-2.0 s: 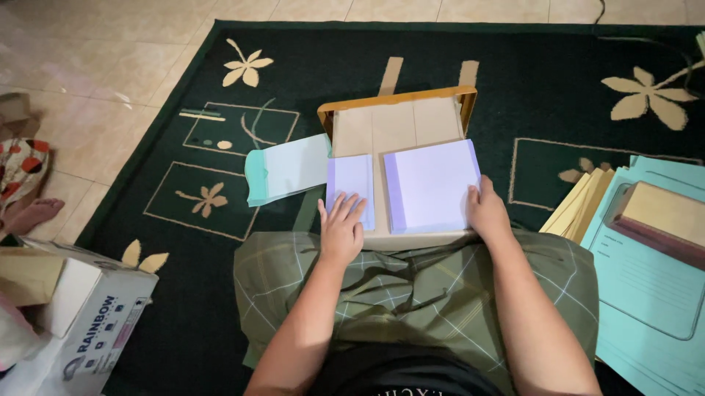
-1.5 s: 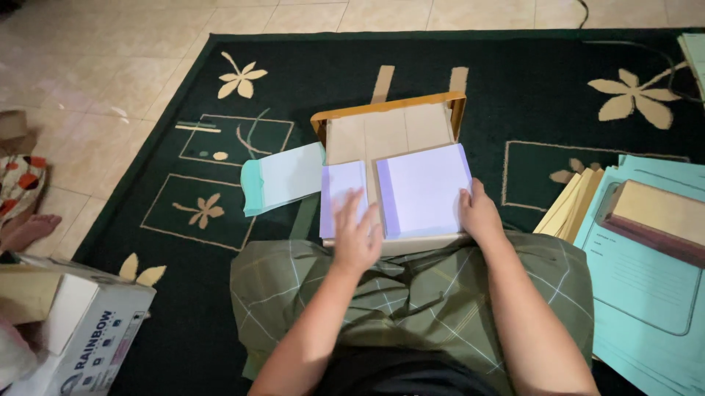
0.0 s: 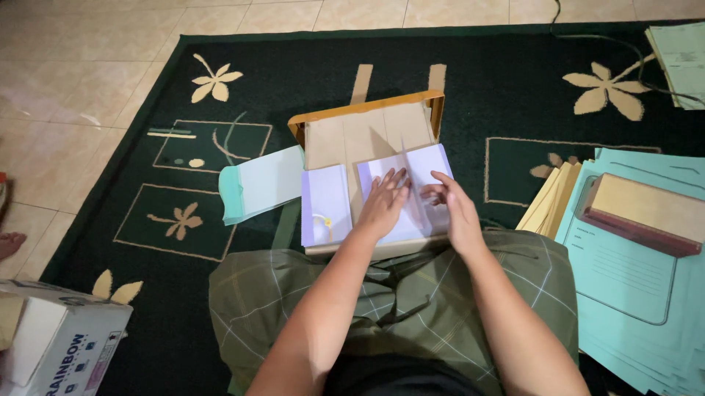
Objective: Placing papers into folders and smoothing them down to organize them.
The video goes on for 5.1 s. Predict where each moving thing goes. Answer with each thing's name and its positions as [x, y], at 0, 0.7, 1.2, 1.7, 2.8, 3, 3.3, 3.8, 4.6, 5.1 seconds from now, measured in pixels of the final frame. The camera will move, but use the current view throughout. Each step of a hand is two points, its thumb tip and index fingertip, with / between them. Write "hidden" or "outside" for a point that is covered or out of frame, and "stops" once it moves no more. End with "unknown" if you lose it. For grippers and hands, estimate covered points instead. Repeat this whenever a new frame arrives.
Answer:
lavender paper card: [405, 192] [398, 192] [385, 202] [380, 204] [386, 202] [384, 201] [387, 199] [386, 199] [325, 207] [324, 210]
left hand: [407, 188]/[412, 183] [403, 198]/[398, 183] [396, 191]/[385, 164] [391, 192]/[383, 170] [394, 194]/[392, 176] [431, 237]/[428, 214] [428, 235]/[428, 226] [405, 228]/[412, 211] [339, 243]/[345, 224] [418, 217]/[415, 193]
right hand: [452, 191]/[432, 174] [443, 194]/[444, 175] [420, 217]/[406, 199] [410, 185]/[395, 166] [424, 213]/[435, 188] [444, 212]/[449, 190] [453, 210]/[458, 189] [447, 207]/[457, 188] [445, 208]/[456, 187] [442, 212]/[463, 189]

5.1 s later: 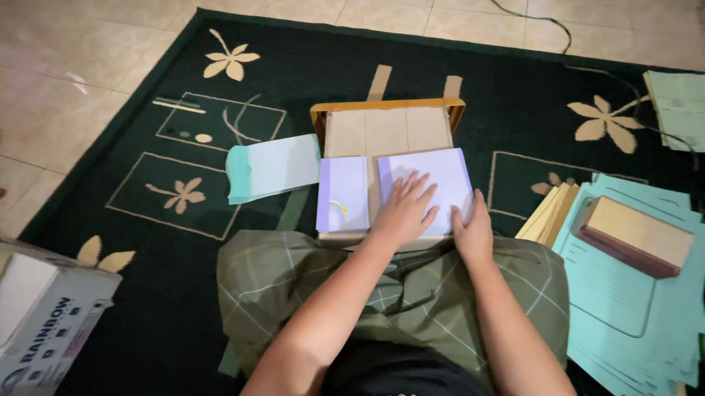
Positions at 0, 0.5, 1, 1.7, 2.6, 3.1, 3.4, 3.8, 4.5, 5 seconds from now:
lavender paper card: [425, 192] [426, 188] [426, 189] [403, 192] [399, 195] [399, 195] [401, 192] [401, 189] [345, 185] [344, 190]
left hand: [437, 209]/[437, 186] [432, 209]/[428, 182] [429, 210]/[427, 182] [415, 187]/[415, 162] [406, 190]/[401, 166] [406, 191]/[402, 166] [436, 215]/[441, 204] [445, 229]/[434, 219] [359, 212]/[363, 190] [366, 220]/[363, 202]
right hand: [456, 208]/[477, 189] [457, 212]/[475, 188] [456, 211]/[468, 187] [431, 221]/[427, 212] [431, 183]/[417, 164] [435, 201]/[425, 177] [464, 199]/[471, 172] [470, 198]/[482, 177] [472, 195]/[470, 183] [470, 194]/[468, 184]

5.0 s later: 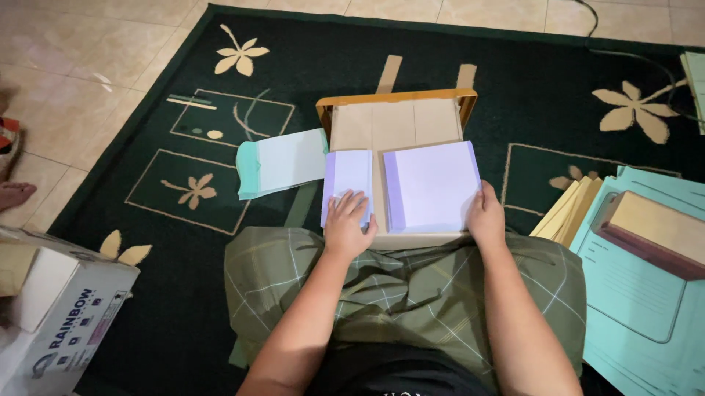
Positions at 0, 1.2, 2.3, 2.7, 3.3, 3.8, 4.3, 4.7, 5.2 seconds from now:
lavender paper card: [433, 187] [431, 187] [423, 183] [428, 186] [416, 186] [405, 193] stops
left hand: [372, 219]/[369, 201] [441, 196]/[434, 170] [423, 191]/[429, 171] [426, 179]/[430, 173] [401, 159]/[397, 146] [422, 185]/[418, 161] [418, 186]/[411, 164] stops
right hand: [481, 193]/[479, 181] [471, 199]/[479, 186] [425, 211]/[430, 180] [450, 195]/[454, 170] [436, 207]/[434, 191] [444, 207]/[429, 182] [439, 194]/[424, 172] [435, 178]/[421, 157] [439, 180]/[424, 160]

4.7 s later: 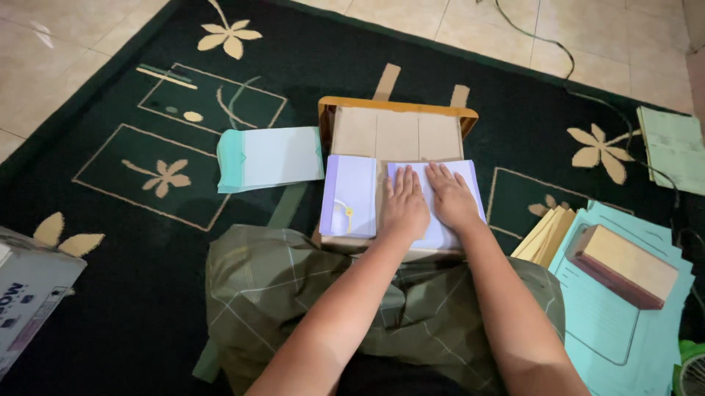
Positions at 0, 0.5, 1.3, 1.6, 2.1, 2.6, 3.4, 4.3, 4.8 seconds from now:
lavender paper card: [410, 204] [411, 202] [408, 198] [408, 197] [411, 198] [387, 180] [347, 192] stops
left hand: [421, 199]/[414, 175] [420, 199]/[415, 173] [445, 231]/[455, 213] [453, 241]/[458, 225] [450, 242]/[449, 220] [389, 209]/[408, 185] [393, 220]/[384, 193] [447, 211]/[442, 185] [446, 207]/[442, 193]
right hand: [439, 191]/[426, 168] [442, 194]/[428, 172] [477, 212]/[474, 186] [478, 213]/[476, 186] [477, 213]/[473, 188] [478, 212]/[471, 189] [473, 208]/[472, 187] [467, 212]/[480, 197] [483, 196]/[465, 195]

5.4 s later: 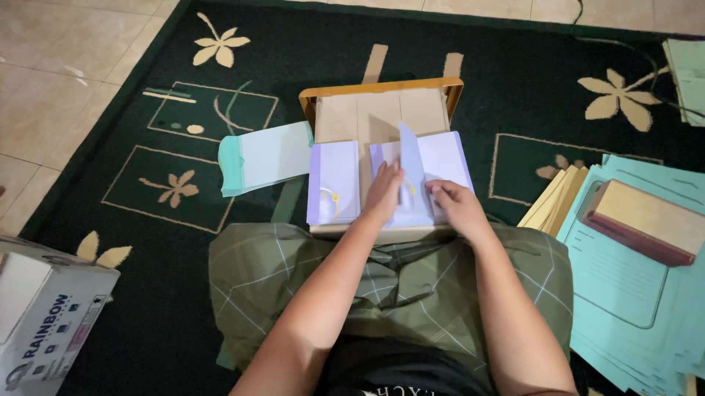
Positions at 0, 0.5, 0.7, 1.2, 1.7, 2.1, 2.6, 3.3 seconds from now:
lavender paper card: [409, 176] [392, 184] [393, 188] [393, 190] [391, 190] [394, 190] stops
left hand: [401, 171]/[404, 164] [406, 182]/[403, 157] [404, 182]/[397, 157] [403, 183]/[394, 159] [401, 183]/[392, 160] [400, 183]/[394, 159] [398, 184]/[393, 159] [439, 232]/[433, 216]
right hand: [436, 187]/[426, 183] [422, 198]/[419, 196] [425, 191]/[414, 177] [422, 179]/[416, 154] [418, 166]/[414, 146] [425, 192]/[420, 169] [420, 167]/[420, 144] [475, 188]/[487, 169]

